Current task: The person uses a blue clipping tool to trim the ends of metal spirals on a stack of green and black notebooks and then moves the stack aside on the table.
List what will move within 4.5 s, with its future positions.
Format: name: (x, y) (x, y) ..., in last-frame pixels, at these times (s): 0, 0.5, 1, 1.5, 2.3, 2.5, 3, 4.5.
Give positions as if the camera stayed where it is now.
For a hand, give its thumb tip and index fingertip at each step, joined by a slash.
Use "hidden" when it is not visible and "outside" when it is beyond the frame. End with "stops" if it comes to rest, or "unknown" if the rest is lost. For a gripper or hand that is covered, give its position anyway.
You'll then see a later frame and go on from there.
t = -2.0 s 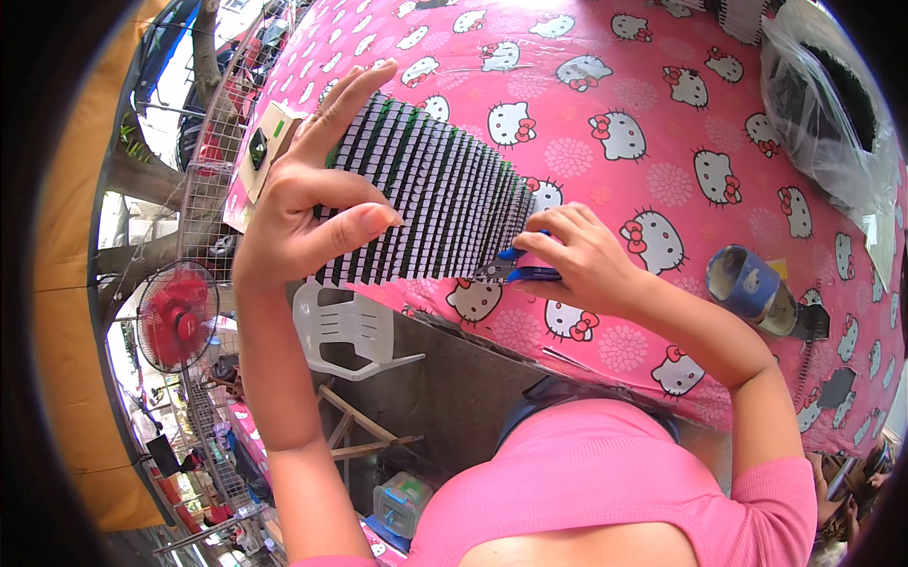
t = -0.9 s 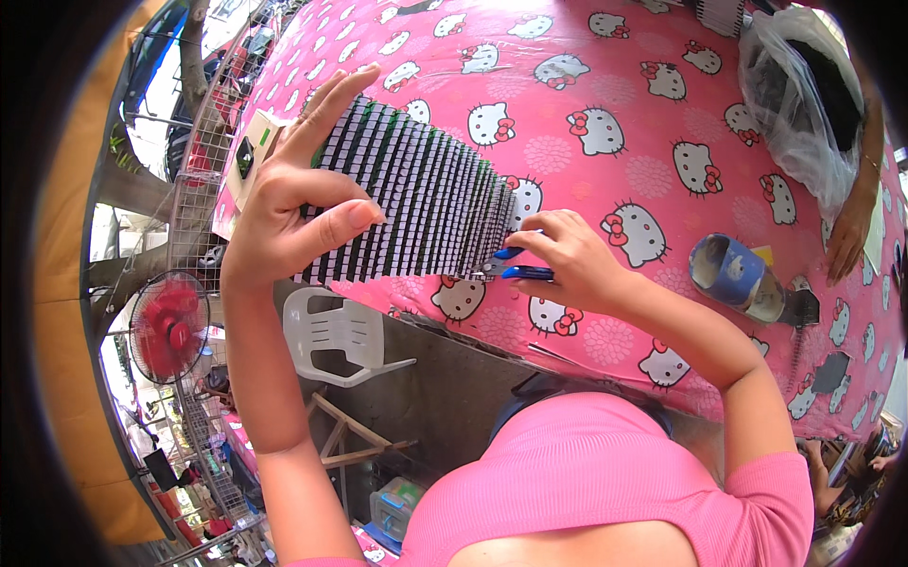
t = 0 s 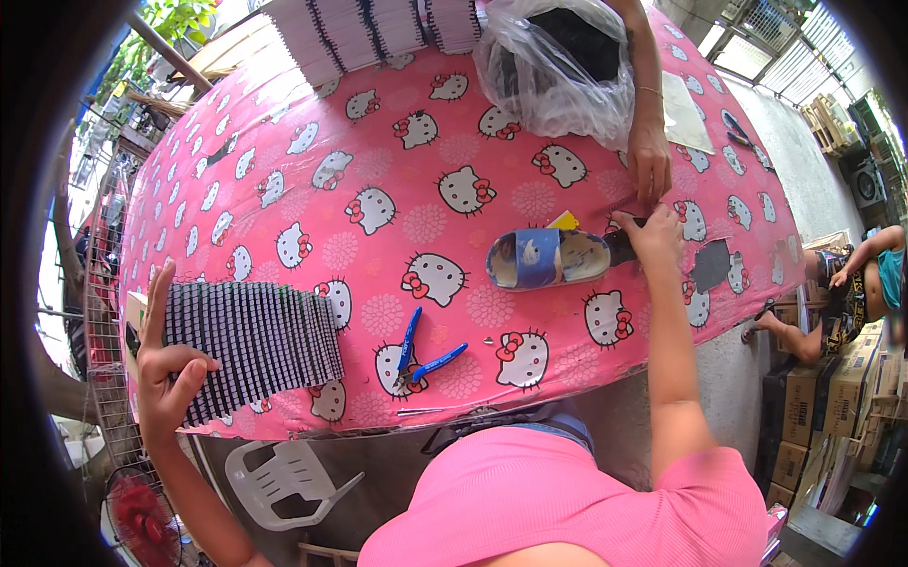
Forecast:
blue-handled wire cutters: (416, 361) (416, 361) (408, 353) (343, 363) (343, 365) (337, 367) (346, 368) (363, 364)
stack of green spiral notebooks: (248, 343) (245, 349) (223, 346) (227, 345) (230, 348) (233, 349) (235, 344) hidden
left hand: (195, 360)/(202, 367) (202, 363)/(208, 368) (214, 368)/(211, 361) (208, 374)/(208, 364) (177, 372)/(189, 376) stops
right hand: (629, 212)/(662, 205) (649, 188)/(657, 174) (430, 361)/(407, 331) (365, 371)/(340, 348) (363, 379)/(348, 350) (357, 376)/(340, 351) (358, 381)/(353, 357) (354, 364)/(380, 356)

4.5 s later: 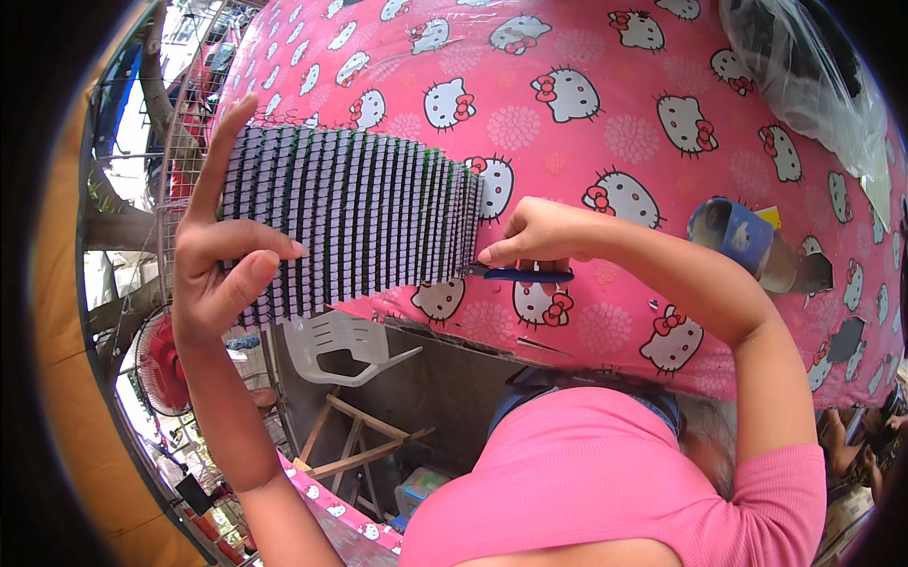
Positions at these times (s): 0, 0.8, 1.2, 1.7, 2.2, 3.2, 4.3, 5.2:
blue-handled wire cutters: (504, 272) (495, 265) (492, 260) (510, 269) (491, 265) (497, 268) (564, 230) (564, 230)
stack of green spiral notebooks: hidden (341, 216) (340, 221) (340, 228) (328, 229) (328, 237) (402, 287) (288, 236)
right hand: (490, 267)/(523, 265) (501, 281)/(512, 248) (511, 272)/(505, 240) (492, 272)/(523, 260) (507, 278)/(511, 242) (494, 276)/(525, 255) (481, 270)/(484, 256) (665, 163)/(665, 158)

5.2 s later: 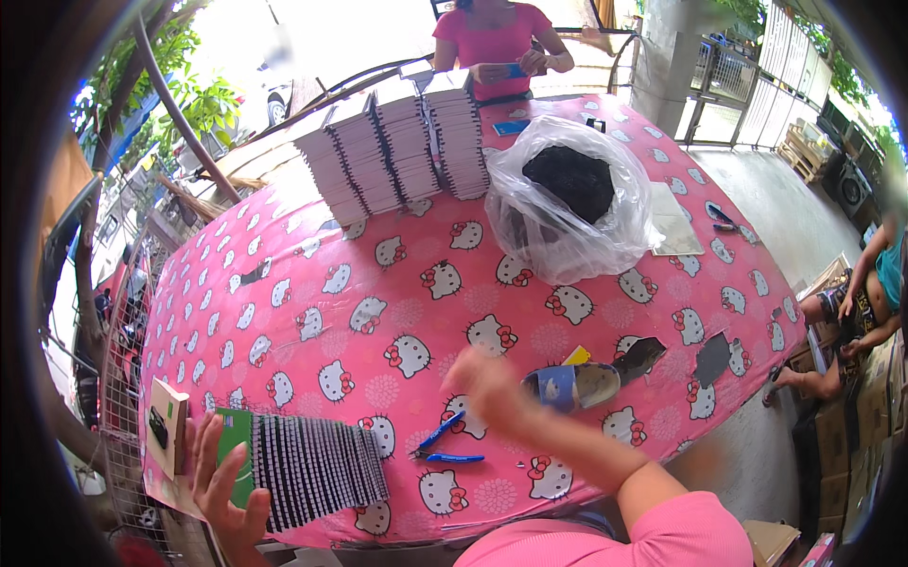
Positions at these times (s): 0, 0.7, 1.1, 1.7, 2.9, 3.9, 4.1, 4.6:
blue-handled wire cutters: (437, 445) (437, 445) (437, 445) (437, 445) (437, 445) (433, 416) (391, 393) (321, 417)
stack of green spiral notebooks: (295, 465) (296, 475) (303, 453) (313, 432) (266, 402) stops
left hand: (260, 496)/(238, 443) (288, 486)/(289, 469) (333, 479)/(346, 458) (283, 461)/(286, 442) (210, 464)/(213, 425) (289, 432)/(271, 419) (294, 450)/(258, 444) (300, 447)/(284, 450)
right hand: (465, 382)/(463, 380) (356, 447)/(377, 449) (344, 412)/(354, 426) (395, 383)/(395, 398) (311, 392)/(297, 310) (444, 427)/(436, 403) (391, 418)/(387, 383) (328, 440)/(314, 396)

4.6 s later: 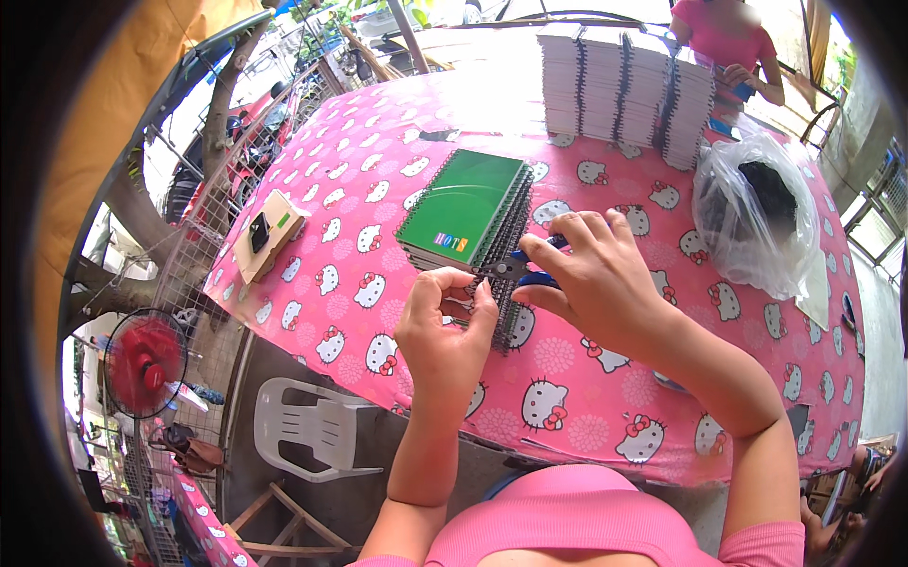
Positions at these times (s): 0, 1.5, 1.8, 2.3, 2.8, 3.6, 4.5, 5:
blue-handled wire cutters: (528, 266) (541, 282) (527, 289) (524, 290) (531, 290) (536, 300) (530, 307) (534, 313)
left hand: (481, 287)/(464, 281) (476, 292)/(451, 282) (477, 294)/(451, 282) (487, 301)/(463, 287) (489, 302)/(465, 290) (489, 311)/(461, 298) stops
right hand: (522, 291)/(534, 243) (532, 302)/(574, 270) (527, 307)/(569, 285) (521, 305)/(561, 279) (527, 307)/(564, 278) (529, 315)/(562, 283) (531, 326)/(566, 303) (533, 328)/(564, 302)

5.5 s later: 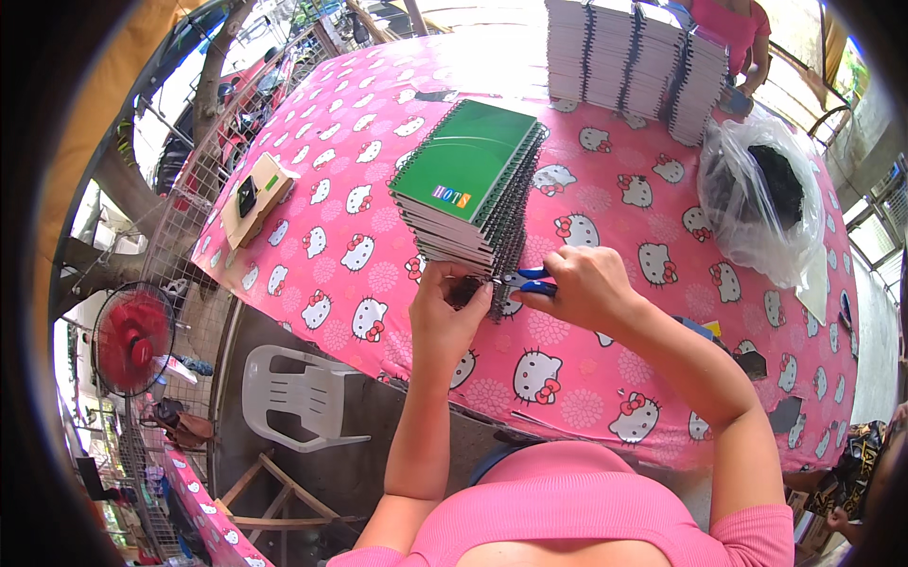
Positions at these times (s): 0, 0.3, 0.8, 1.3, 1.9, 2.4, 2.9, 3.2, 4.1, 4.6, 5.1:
bunch of black spiral wire clippings: (461, 292) (464, 291) (464, 296) (466, 295) (462, 299) (462, 300) (462, 299) (466, 301) (465, 306) (463, 308) (463, 314)
left hand: (486, 285)/(462, 272) (489, 285)/(464, 270) (491, 291)/(463, 276) (489, 290)/(466, 277) (486, 293)/(461, 282) (484, 295)/(459, 285) (490, 295)/(461, 285) (494, 297)/(468, 285) (492, 301)/(468, 291) (489, 303)/(467, 294) (489, 308)/(465, 297)
right hand: (520, 296)/(556, 275) (521, 296)/(552, 267) (525, 294)/(552, 263) (526, 294)/(555, 266) (531, 314)/(562, 288) (531, 309)/(562, 289) (527, 307)/(559, 289) (520, 301)/(551, 282) (525, 315)/(557, 295) stops

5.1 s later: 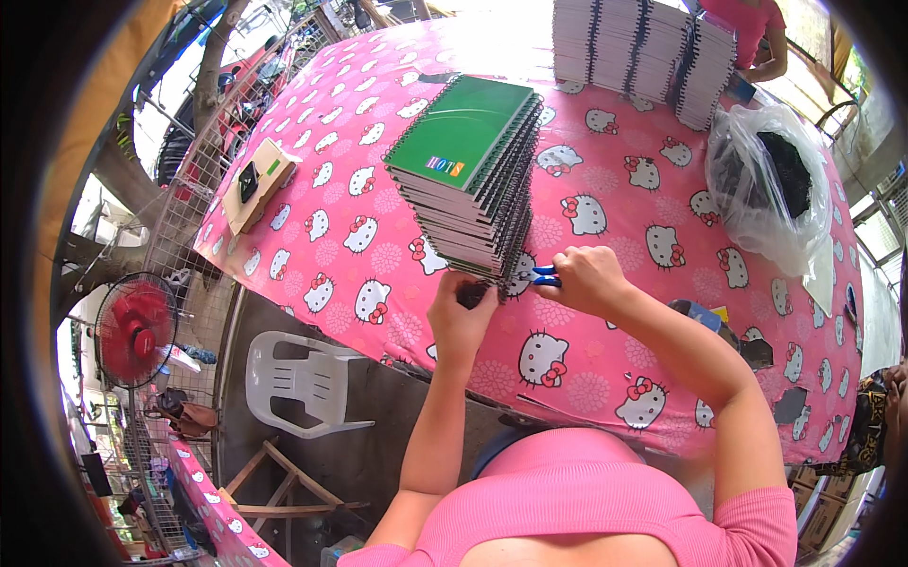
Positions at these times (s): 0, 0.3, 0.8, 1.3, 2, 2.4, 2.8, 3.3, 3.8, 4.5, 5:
blue-handled wire cutters: (541, 276) (528, 277) (530, 284) (529, 280) (533, 276) (525, 282) (523, 280) (520, 281) (594, 275) (783, 369) (781, 321)
left hand: (495, 287)/(471, 277) (499, 284)/(478, 278) (498, 286)/(479, 281) (499, 290)/(480, 282) (500, 290)/(483, 283) (497, 290)/(483, 284) (501, 292)/(483, 283) (502, 297)/(481, 283) (501, 310)/(486, 299) (798, 151)/(759, 130) (650, 95)/(615, 34)
right hand: (537, 293)/(567, 273) (531, 298)/(557, 274) (534, 303)/(560, 285) (533, 299)/(560, 283) (531, 282)/(557, 270) (530, 299)/(554, 291) (531, 296)/(550, 273) (531, 295)/(546, 268) (587, 292)/(607, 292) (794, 376)/(779, 359) (788, 313)/(784, 300)

